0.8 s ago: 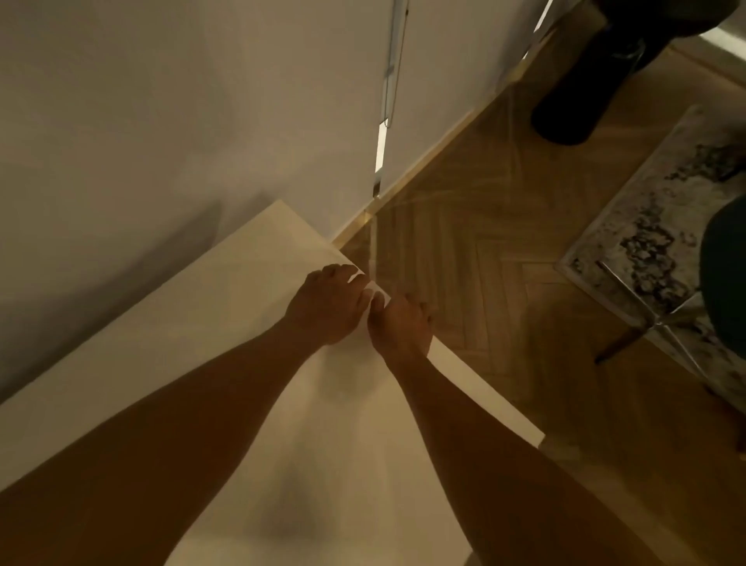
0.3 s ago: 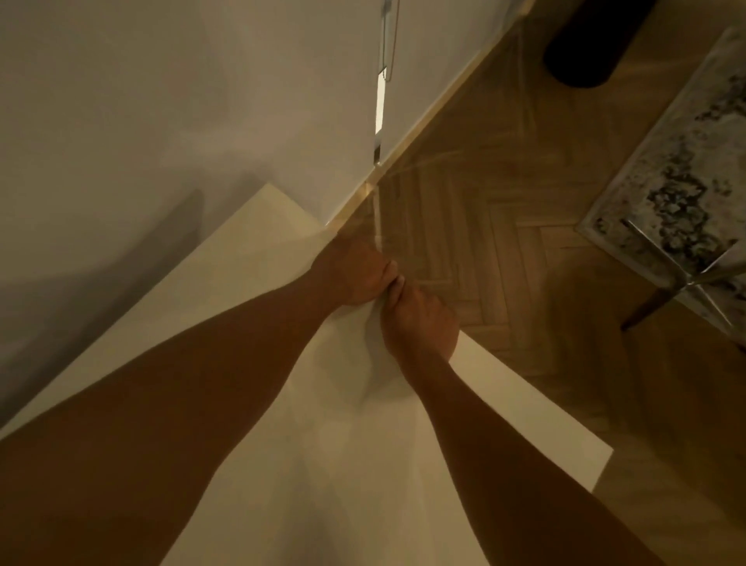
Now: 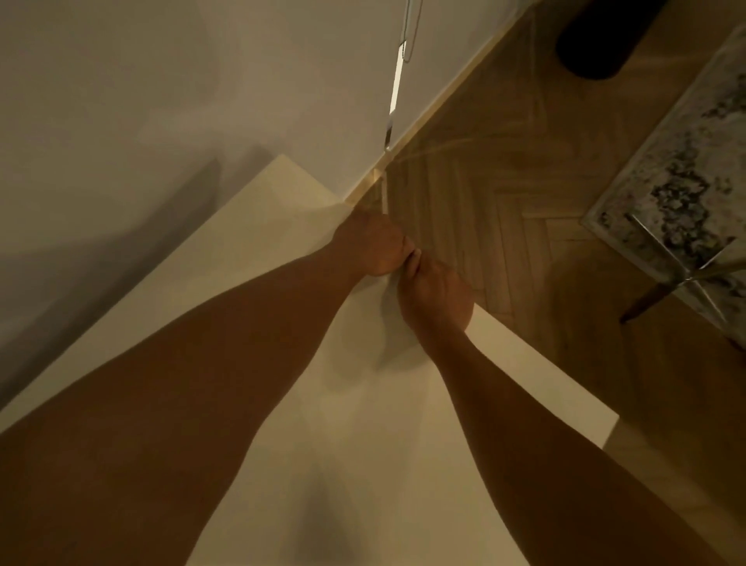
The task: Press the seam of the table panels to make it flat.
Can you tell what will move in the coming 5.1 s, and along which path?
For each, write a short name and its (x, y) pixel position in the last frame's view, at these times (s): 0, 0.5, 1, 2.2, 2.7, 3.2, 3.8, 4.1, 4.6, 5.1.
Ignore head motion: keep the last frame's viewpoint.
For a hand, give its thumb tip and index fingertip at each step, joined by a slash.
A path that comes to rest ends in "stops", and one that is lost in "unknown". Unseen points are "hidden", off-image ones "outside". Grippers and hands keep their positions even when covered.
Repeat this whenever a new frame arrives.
white table panel: (245, 438) (236, 432) (169, 482) (169, 482) (169, 482) (169, 482) hidden hidden hidden hidden
left hand: (414, 240)/(388, 244) (391, 244)/(386, 234) (277, 398)/(278, 353) unknown
right hand: (420, 248)/(412, 280) (402, 248)/(403, 267) (283, 407)/(301, 355) unknown

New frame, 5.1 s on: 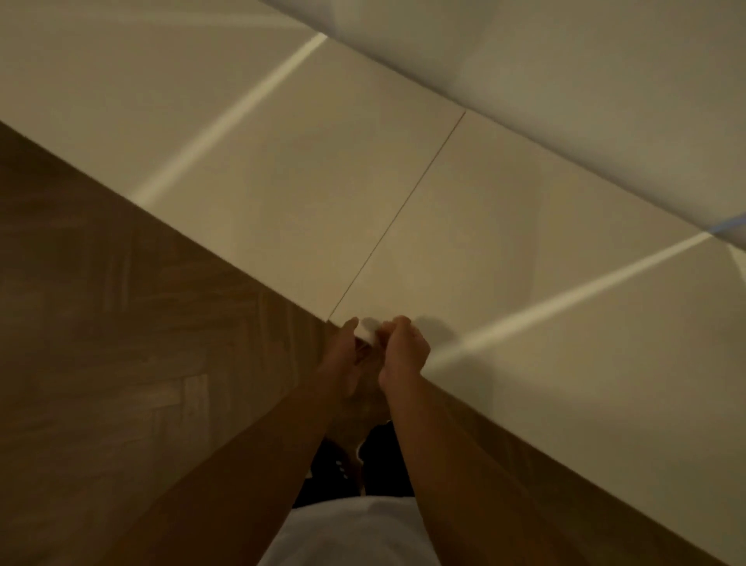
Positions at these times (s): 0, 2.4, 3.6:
white table panel: (606, 338) (596, 309) (546, 256)
left hand: (358, 322)/(376, 337) (390, 313)/(393, 329) (532, 134)/(525, 135)
right hand: (396, 323)/(384, 325) (434, 304)/(450, 305) (549, 141)/(546, 155)

